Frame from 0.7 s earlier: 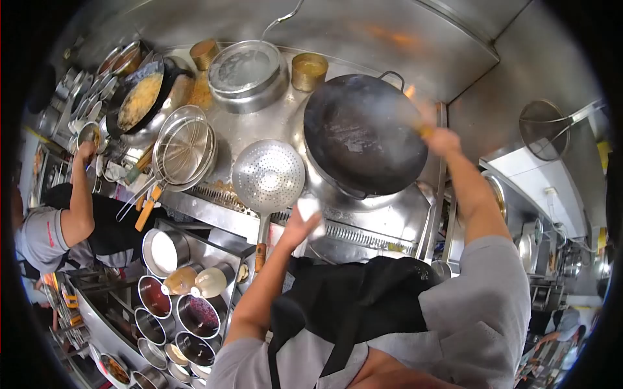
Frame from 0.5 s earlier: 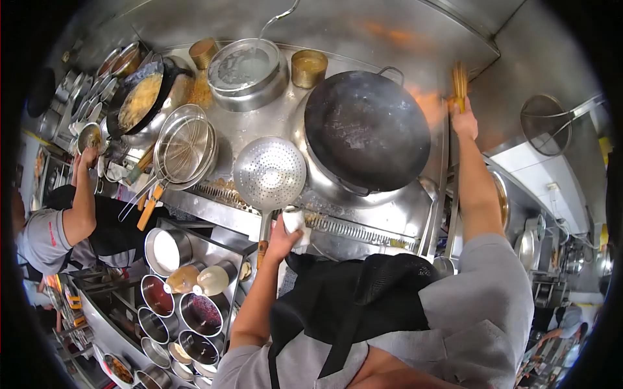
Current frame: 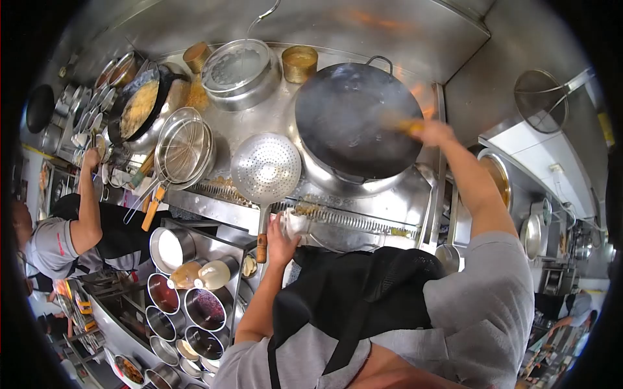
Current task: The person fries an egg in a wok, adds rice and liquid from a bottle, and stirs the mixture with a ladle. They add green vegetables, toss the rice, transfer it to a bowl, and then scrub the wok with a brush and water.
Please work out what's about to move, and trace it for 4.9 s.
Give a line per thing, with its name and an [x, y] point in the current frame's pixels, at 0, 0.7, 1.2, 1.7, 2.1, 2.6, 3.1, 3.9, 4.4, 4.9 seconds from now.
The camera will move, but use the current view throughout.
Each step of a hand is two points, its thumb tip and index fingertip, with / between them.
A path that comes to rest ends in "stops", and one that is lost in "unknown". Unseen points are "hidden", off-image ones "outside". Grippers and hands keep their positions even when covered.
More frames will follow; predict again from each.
bamboo wok brush with yellow handle: [406, 126] [401, 222] stops
long-handled metal ladle: [430, 187] [430, 187] hidden hidden hidden hidden hidden [499, 215] [498, 197] [498, 192]
left hand: [297, 238]/[278, 215] [263, 322]/[259, 320] [314, 354]/[305, 352] outside outside outside [302, 383]/[295, 378] [314, 368]/[309, 364] [311, 373]/[305, 369] [308, 379]/[306, 376]
right hand: [411, 133]/[415, 126] [405, 241]/[405, 230] [378, 259]/[377, 256] [384, 259]/[382, 254] [366, 250]/[366, 243] [372, 254]/[367, 244] [457, 285]/[458, 268] [489, 289]/[500, 270] [479, 263]/[492, 251] [477, 261]/[491, 251]

